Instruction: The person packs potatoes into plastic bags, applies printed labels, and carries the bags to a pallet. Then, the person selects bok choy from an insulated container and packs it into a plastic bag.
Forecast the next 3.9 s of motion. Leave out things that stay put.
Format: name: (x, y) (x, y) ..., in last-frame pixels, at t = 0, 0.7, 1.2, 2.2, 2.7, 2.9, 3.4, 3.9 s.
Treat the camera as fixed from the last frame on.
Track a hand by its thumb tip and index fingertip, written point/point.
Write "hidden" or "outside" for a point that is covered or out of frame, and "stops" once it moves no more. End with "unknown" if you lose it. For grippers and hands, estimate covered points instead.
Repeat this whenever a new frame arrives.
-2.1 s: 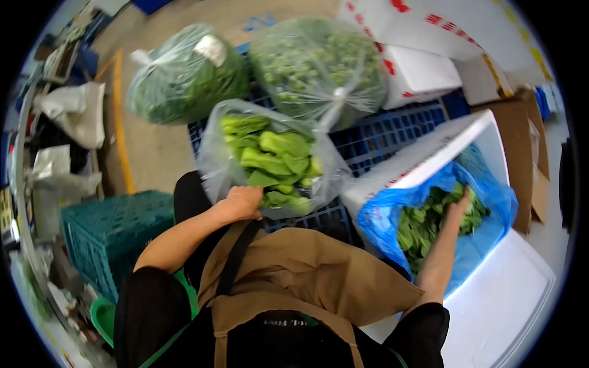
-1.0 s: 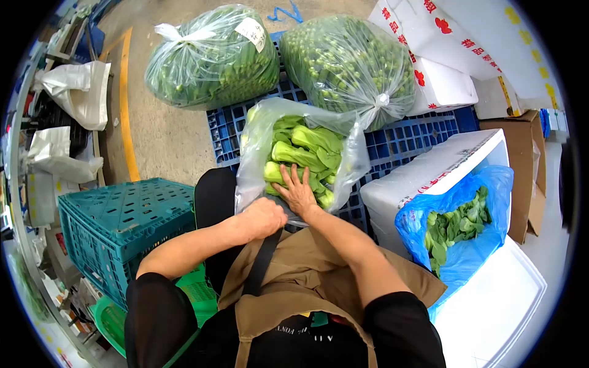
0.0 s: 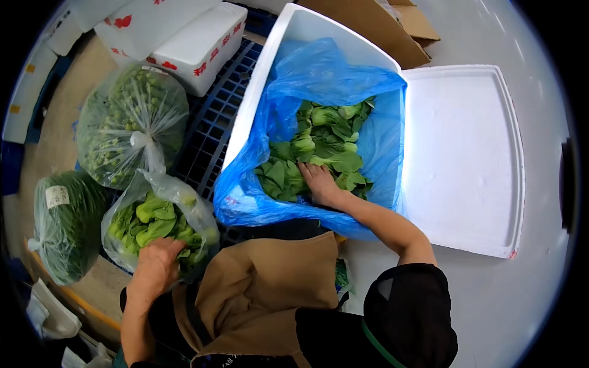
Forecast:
open clear plastic bag of bok choy: (158, 225) (146, 237) (129, 254) (119, 273) (135, 262) (139, 257) (125, 273) (134, 267)
bunch of bok choy: (311, 175) (328, 172) (325, 165) (133, 257) hidden hidden hidden hidden
left hand: (173, 261)/(183, 249) (117, 251)/(115, 234) (134, 278)/(123, 261) (88, 300)/(94, 298) (87, 308)/(92, 307) (87, 311)/(91, 310) (88, 308)/(93, 308) (91, 304)/(94, 301)
right hand: (309, 191)/(300, 163) (325, 187)/(326, 174) (340, 184)/(336, 165) (147, 267)/(127, 262) (190, 245)/(186, 230) (208, 221)/(204, 208) (191, 229)/(184, 222) (176, 239)/(173, 233)

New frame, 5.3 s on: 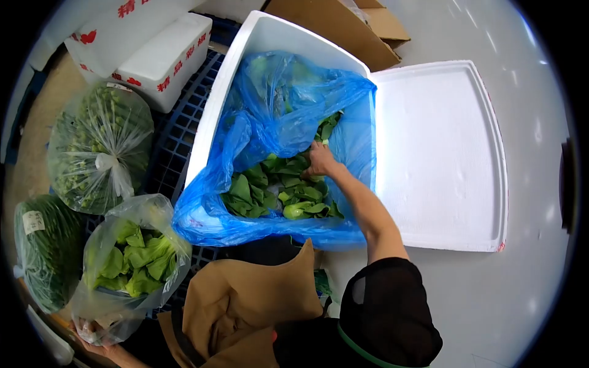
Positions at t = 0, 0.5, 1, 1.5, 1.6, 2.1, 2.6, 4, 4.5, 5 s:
open clear plastic bag of bok choy: (132, 265) (132, 266) (132, 264) (133, 264) (132, 265) (98, 301) (90, 324) (127, 263) stops
bunch of bok choy: (302, 166) (296, 166) (302, 167) (308, 167) (306, 166) (320, 173) (114, 311) hidden hidden hidden
bunch of bok choy: hidden hidden hidden hidden hidden hidden hidden (304, 170) (306, 158) (309, 153)
left hand: (80, 334)/(71, 320) (79, 327)/(72, 314) (77, 324)/(73, 316) (80, 330)/(74, 319) (82, 332)/(75, 320) (74, 338)/(70, 331) (75, 343)/(70, 334) (81, 345)/(74, 340) (77, 342)/(69, 329) (78, 340)/(68, 327)
right hand: (307, 174)/(310, 158) (298, 178)/(300, 159) (305, 178)/(314, 161) (308, 177)/(322, 162) (311, 176)/(317, 158) (332, 180)/(339, 167) (145, 319)/(107, 289) (312, 181)/(306, 164) (311, 164)/(312, 159) (313, 162)/(316, 157)

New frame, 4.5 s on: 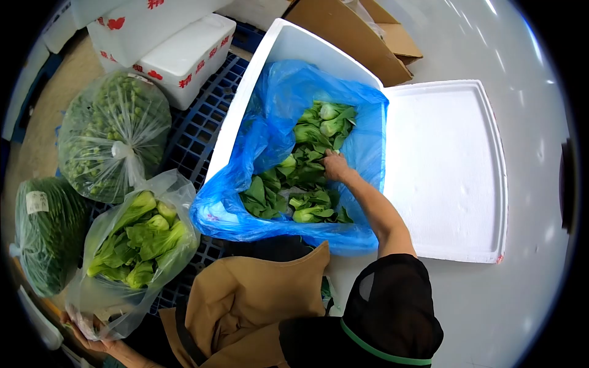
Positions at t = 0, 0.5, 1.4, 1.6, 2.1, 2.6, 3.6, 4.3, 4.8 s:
open clear plastic bag of bok choy: (135, 250) (135, 250) (96, 315) (97, 313) (90, 313) (95, 312) (132, 254) (121, 271) (130, 263)
bunch of bok choy: (318, 166) (320, 161) (112, 265) (126, 251) (134, 250) (127, 254) (121, 241) (127, 238) hidden
loose bok choy leaf: hidden hidden (71, 338) (74, 337) (72, 335) (75, 338) hidden (77, 274) (91, 284)
left hand: (73, 329)/(65, 315) (73, 327)/(64, 313) (74, 333)/(66, 323) (74, 331)/(69, 324) (76, 333)/(70, 323) (75, 330)/(71, 325) (114, 252)/(110, 246) (88, 268)/(93, 266) (95, 278)/(101, 285)
right hand: (322, 172)/(323, 167) (324, 170)/(327, 165) (135, 281)/(130, 266) (154, 263)/(135, 247) (165, 267)/(138, 262) (146, 258)/(127, 250) (133, 248)/(121, 237) (136, 232)/(132, 228) (143, 265)/(135, 257)

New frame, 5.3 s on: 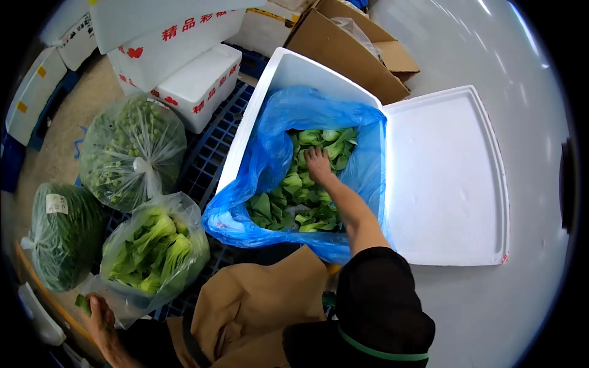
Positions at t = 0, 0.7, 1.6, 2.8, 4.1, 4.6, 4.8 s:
open clear plastic bag of bok choy: (152, 255) (155, 251) (119, 285) (113, 288) (150, 258) stops
bunch of bok choy: (315, 160) (333, 170) (330, 181) (145, 282) hidden hidden hidden
loose bok choy leaf: (83, 303) (75, 302) (94, 328) (96, 337) (89, 328) (89, 323) (88, 321)
left hand: (90, 295)/(94, 296) (80, 288)/(85, 290) (97, 316)/(102, 316) (98, 333)/(98, 323) (93, 324)/(94, 313) (93, 320)/(93, 310) (94, 319)/(94, 309)
right hand: (314, 163)/(309, 149) (339, 189)/(334, 176) (331, 191)/(332, 172) (144, 304)/(131, 295) (293, 162)/(298, 163) stops

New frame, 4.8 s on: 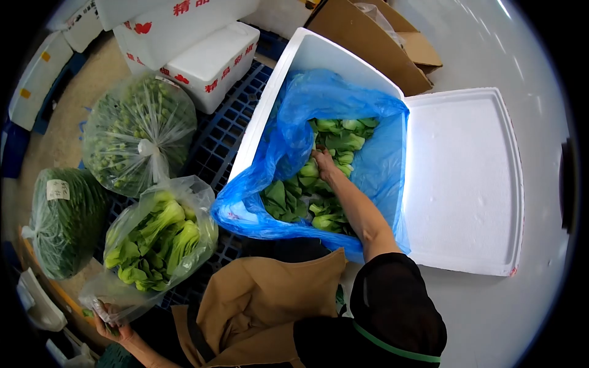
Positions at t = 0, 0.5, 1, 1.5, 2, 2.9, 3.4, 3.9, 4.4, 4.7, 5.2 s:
open clear plastic bag of bok choy: (154, 247) (155, 247) (131, 270) (109, 290) (104, 290) (104, 296) (106, 296) (128, 279) (151, 255) (152, 252) (153, 250)
bunch of bok choy: (315, 163) (325, 144) (185, 236) (143, 237) (143, 244) (140, 250) (135, 253) (136, 248) hidden hidden hidden
loose bok choy leaf: (88, 314) (92, 319) (99, 318) (97, 324) (95, 326) (93, 326) (94, 326) (96, 327) (93, 328) stops
left hand: (95, 311)/(95, 301) (95, 314)/(97, 305) (102, 317)/(105, 312) (100, 322)/(102, 312) (99, 324)/(99, 310) (96, 322)/(96, 310) (97, 324)/(96, 310) (100, 320)/(101, 313) (98, 323)/(103, 327) (97, 323)/(97, 315) (98, 324)/(96, 309)
right hand: (308, 152)/(316, 147) (325, 145)/(337, 131) (218, 243)/(166, 194) (134, 266)/(132, 263) (138, 249)/(122, 226) (138, 261)/(128, 251) (140, 261)/(124, 246) (149, 244)/(138, 229) (334, 164)/(327, 153) (323, 174)/(316, 158) (338, 168)/(342, 156)

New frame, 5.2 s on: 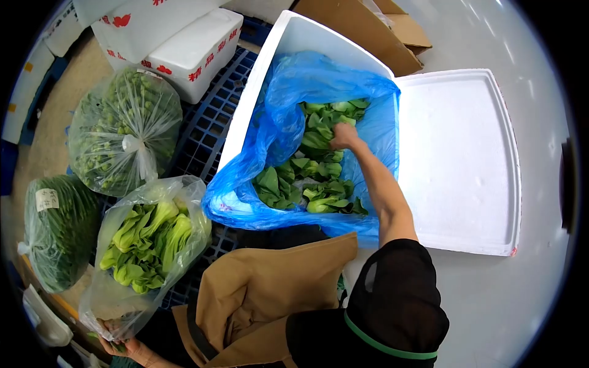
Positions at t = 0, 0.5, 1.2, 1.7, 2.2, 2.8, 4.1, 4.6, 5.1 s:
open clear plastic bag of bok choy: (147, 250) (129, 260) (116, 296) (110, 303) (146, 261) (150, 249) (150, 250) stops
bunch of bok choy: (324, 138) (315, 166) (138, 216) (165, 257) (152, 261) stops
bunch of bok choy: hidden hidden hidden hidden hidden (321, 176) (328, 163) (354, 120) (316, 162)
loose bok choy leaf: (94, 336) (98, 331) (103, 333) (104, 338) (104, 342) (97, 337) (120, 347) (123, 348) hidden
left hand: (101, 334)/(97, 319) (101, 328)/(105, 325) (109, 332)/(111, 322) (110, 340)/(112, 331) (109, 340)/(112, 336) (104, 337)/(106, 333) (107, 337)/(108, 330) (107, 335)/(105, 324) (108, 335)/(107, 322)
right hand: (330, 151)/(334, 139) (313, 178)/(317, 169) (191, 278)/(170, 229) (170, 272)/(165, 260) (190, 186)/(182, 168) (343, 190)/(321, 173) (332, 161)/(330, 157) (361, 116)/(354, 113) (320, 167)/(317, 150)

